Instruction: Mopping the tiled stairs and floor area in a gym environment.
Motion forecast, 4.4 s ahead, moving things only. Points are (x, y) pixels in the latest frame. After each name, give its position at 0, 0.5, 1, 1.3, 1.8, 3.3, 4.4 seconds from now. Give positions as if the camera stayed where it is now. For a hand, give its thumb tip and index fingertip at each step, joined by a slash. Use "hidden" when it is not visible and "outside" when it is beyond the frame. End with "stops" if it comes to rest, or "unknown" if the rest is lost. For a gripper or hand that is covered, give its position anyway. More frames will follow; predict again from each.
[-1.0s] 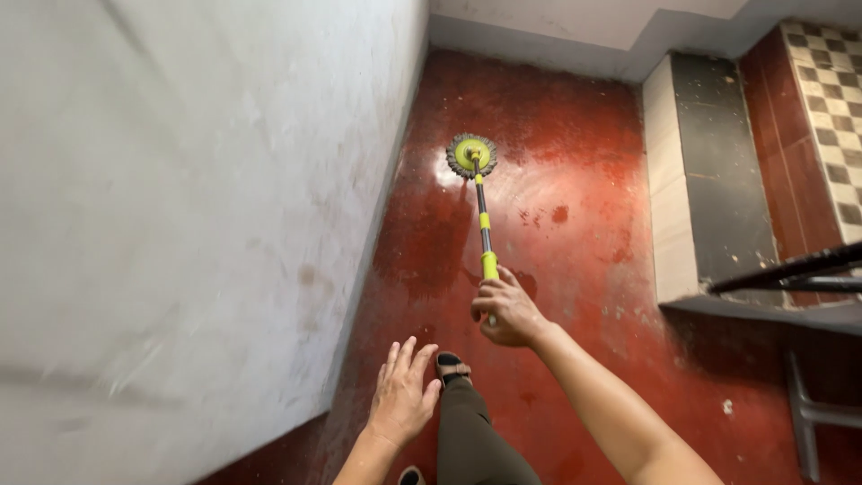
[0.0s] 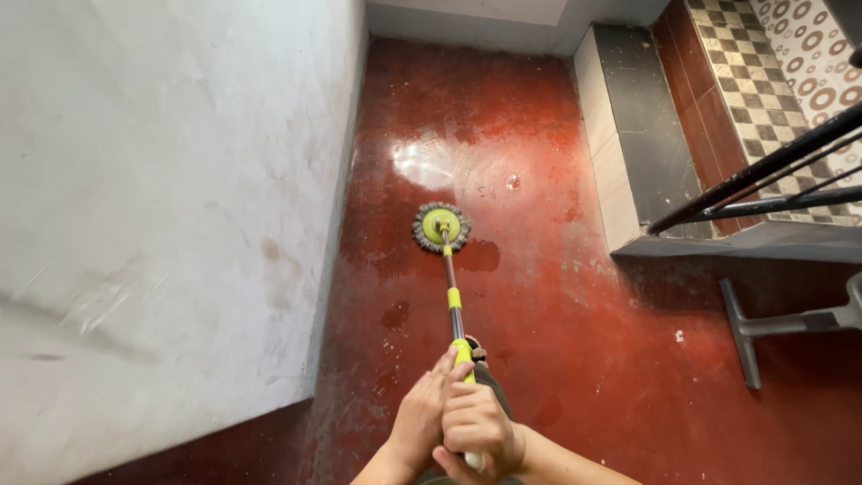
lime-green spin mop: (453, 290) (485, 117) (504, 159) (559, 288) (605, 399) (654, 259) (697, 268)
left hand: (463, 393)/(467, 360) (444, 315)/(434, 288) (487, 310)/(477, 281) (522, 394)/(513, 347) (600, 467)/(608, 433) (605, 393)/(596, 353) (678, 352)/(680, 329)
right hand: (438, 448)/(467, 451) (479, 188)/(473, 183) (511, 246)/(508, 246) (565, 396)/(576, 396) outside (659, 354)/(658, 354) (748, 391)/(756, 393)

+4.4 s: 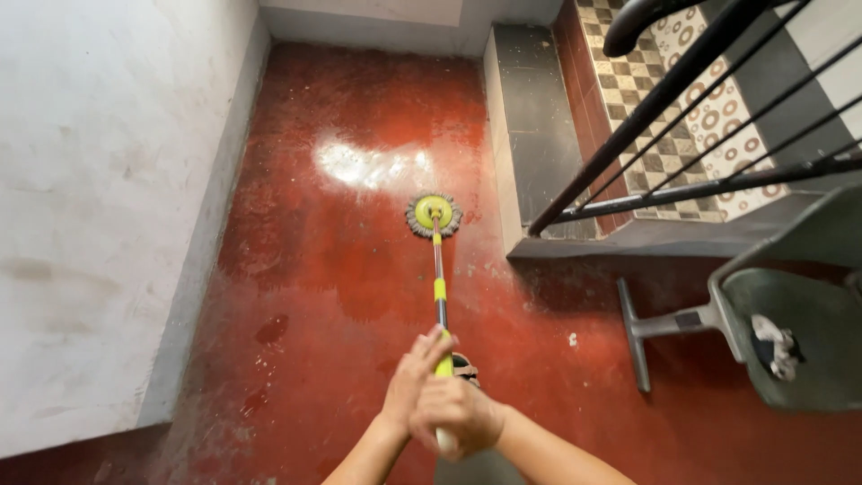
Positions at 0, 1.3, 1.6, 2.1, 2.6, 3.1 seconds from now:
lime-green spin mop: (439, 286) (612, 401) (580, 313) (533, 136) (547, 218) outside
left hand: (446, 376)/(451, 350) outside/(629, 455) (556, 440)/(538, 388) (508, 350)/(490, 319) (531, 393)/(517, 365) outside
right hand: (422, 429)/(421, 433) outside (577, 436)/(583, 436) (548, 206)/(546, 207) (566, 307)/(561, 308) outside

